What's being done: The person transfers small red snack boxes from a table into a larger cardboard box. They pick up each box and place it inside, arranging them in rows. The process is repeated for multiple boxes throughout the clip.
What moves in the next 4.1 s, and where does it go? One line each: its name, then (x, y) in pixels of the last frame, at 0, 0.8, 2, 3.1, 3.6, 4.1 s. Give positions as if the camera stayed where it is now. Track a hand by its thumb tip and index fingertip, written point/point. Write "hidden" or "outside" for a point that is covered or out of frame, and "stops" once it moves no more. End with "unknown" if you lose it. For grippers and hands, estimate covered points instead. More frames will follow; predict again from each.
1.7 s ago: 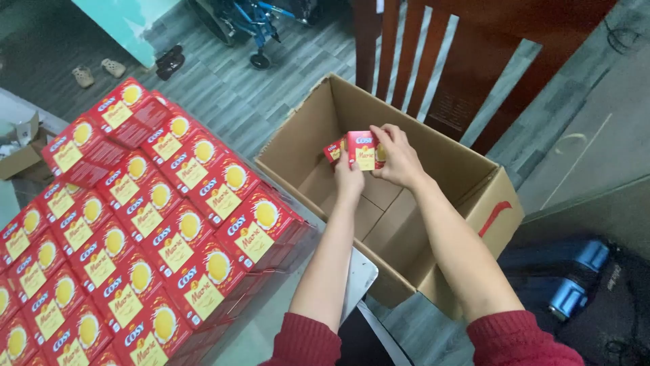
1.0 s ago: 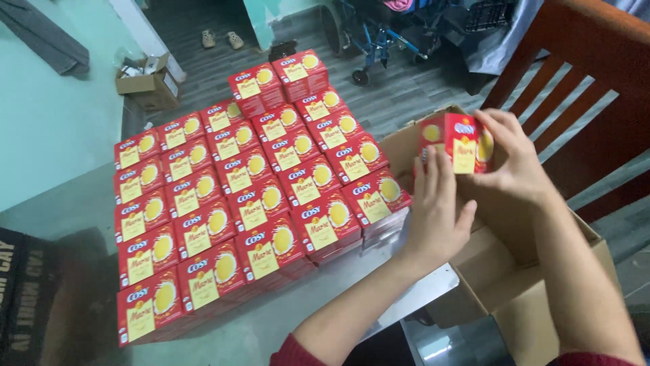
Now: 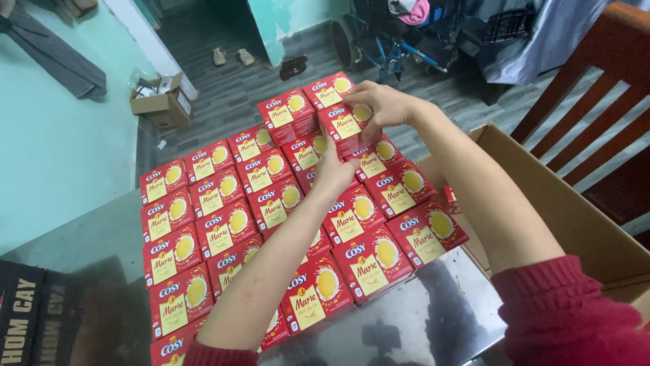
red Cosy Marie biscuit box: (451, 199) (451, 199) (459, 194) (510, 190) (513, 206) (521, 195)
left hand: (364, 165)/(333, 130) (446, 169)/(439, 115) (444, 209)/(449, 183) (522, 189)/(480, 180) (504, 192)/(471, 183) (517, 188)/(475, 169)
right hand: (363, 142)/(342, 100) (482, 166)/(477, 149) (476, 249)/(485, 222) (493, 212)/(511, 192) (525, 193)/(519, 195) (538, 184)/(533, 201)

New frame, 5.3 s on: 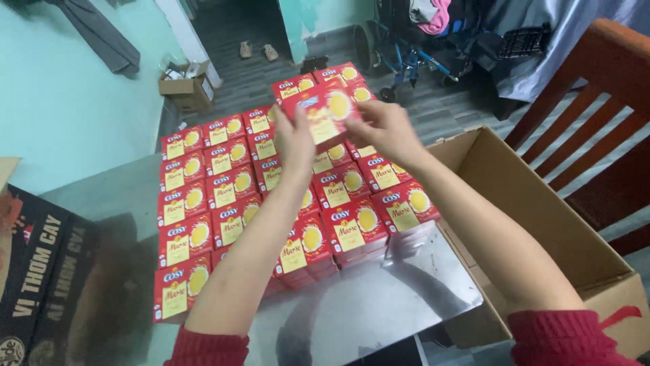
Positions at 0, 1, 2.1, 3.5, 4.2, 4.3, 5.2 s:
left hand: (304, 106)/(278, 107) (290, 117)/(273, 108) (322, 146)/(312, 117) outside outside outside outside
right hand: (346, 122)/(350, 104) (326, 121)/(343, 98) (323, 147)/(321, 107) (57, 271)/(7, 238) outside outside outside

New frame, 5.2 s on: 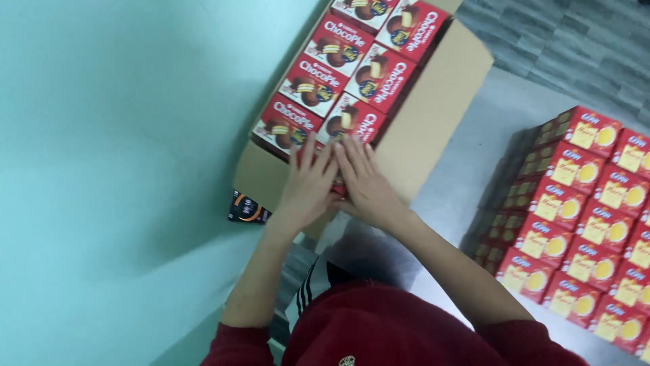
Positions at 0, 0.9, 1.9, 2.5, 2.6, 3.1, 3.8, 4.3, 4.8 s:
red ChocoPie box: (336, 175) (335, 150) (518, 164) outside outside outside outside outside outside
left hand: (335, 201)/(341, 152) (324, 152)/(316, 119) (504, 138)/(504, 118) outside outside outside outside (639, 201)/(631, 174) (517, 188)/(521, 161)
right hand: (334, 209)/(336, 146) (332, 176)/(376, 124) (483, 193)/(578, 172) (612, 209)/outside (629, 209)/outside (647, 185)/outside (648, 188)/outside (635, 201)/outside (499, 190)/(520, 151)

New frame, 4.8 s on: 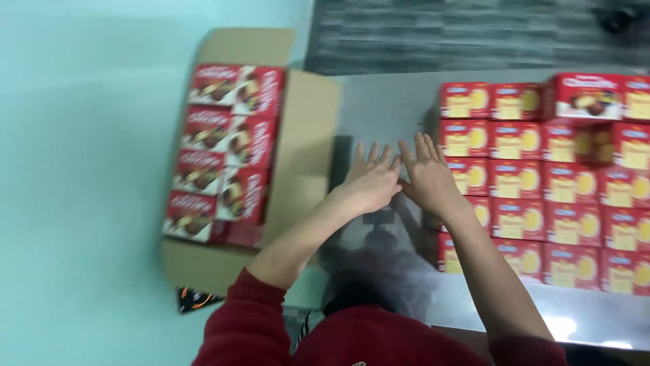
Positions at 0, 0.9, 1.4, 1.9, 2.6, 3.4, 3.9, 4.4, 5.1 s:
red ChocoPie box: (242, 193) (242, 193) (240, 192) (214, 202) (220, 200) (229, 197) (322, 176) (485, 123) (513, 91)
left hand: (400, 185)/(398, 157) (246, 227)/(231, 199) (228, 219)/(212, 194) (196, 233)/(176, 205) (217, 222)/(212, 193) (219, 213)/(220, 196) (301, 182)/(306, 161) (463, 134)/(453, 123) (486, 100)/(474, 93)
right hand: (403, 185)/(402, 145) (262, 225)/(250, 175) (255, 227)/(243, 180) (224, 241)/(220, 181) (258, 224)/(217, 187) (262, 216)/(226, 191) (331, 198)/(364, 156) (485, 138)/(528, 107) (518, 130)/(559, 68)

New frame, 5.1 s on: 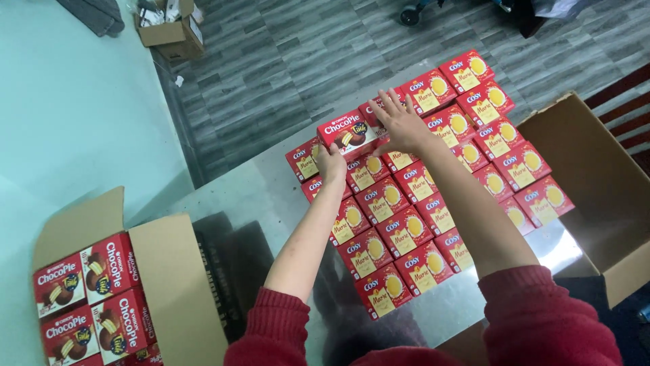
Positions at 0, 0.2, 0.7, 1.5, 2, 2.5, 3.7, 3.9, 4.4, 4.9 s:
red ChocoPie box: outside outside outside outside outside outside outside outside (209, 302) (307, 181)
left hand: (336, 147)/(326, 145) (333, 147)/(322, 144) (341, 150)/(321, 147) (172, 353)/(138, 339) outside outside outside outside (201, 312)/(172, 287) (301, 187)/(281, 181)
right hand: (371, 161)/(367, 102) (370, 157)/(365, 107) (365, 152)/(368, 108) (196, 321)/(179, 286) outside outside outside outside (240, 319)/(217, 281) (323, 207)/(318, 168)

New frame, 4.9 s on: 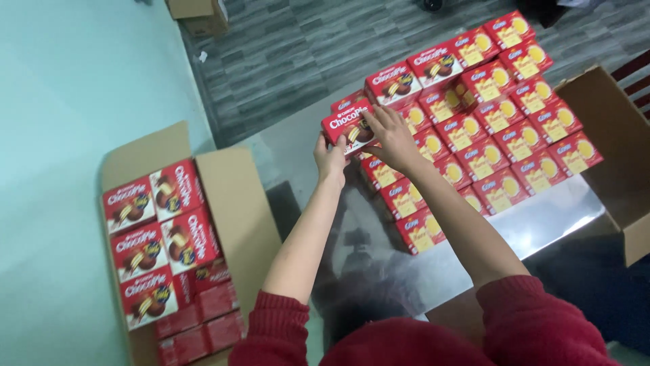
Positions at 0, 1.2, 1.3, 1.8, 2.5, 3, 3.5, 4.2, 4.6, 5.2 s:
red ChocoPie box: (351, 126) (355, 102) stops
red ChocoPie box: (148, 298) (148, 298) (148, 298) (148, 298) (148, 298) (153, 290) (164, 288) (123, 324) (138, 296) (247, 200)
left hand: (344, 133)/(322, 130) (355, 111)/(333, 112) (358, 104)/(362, 115) (313, 184)/(292, 164) (160, 301)/(121, 294) (156, 293)/(130, 282) (169, 292)/(135, 284) (86, 336)/(100, 313) (107, 304)/(109, 286) (224, 199)/(209, 182)
right hand: (364, 153)/(363, 113) (366, 128)/(370, 94) (370, 131)/(370, 97) (316, 181)/(291, 154) (189, 307)/(148, 280) (185, 296)/(154, 275) (205, 302)/(163, 281) (177, 307)/(119, 299) (183, 298)/(136, 268) (264, 225)/(275, 164)

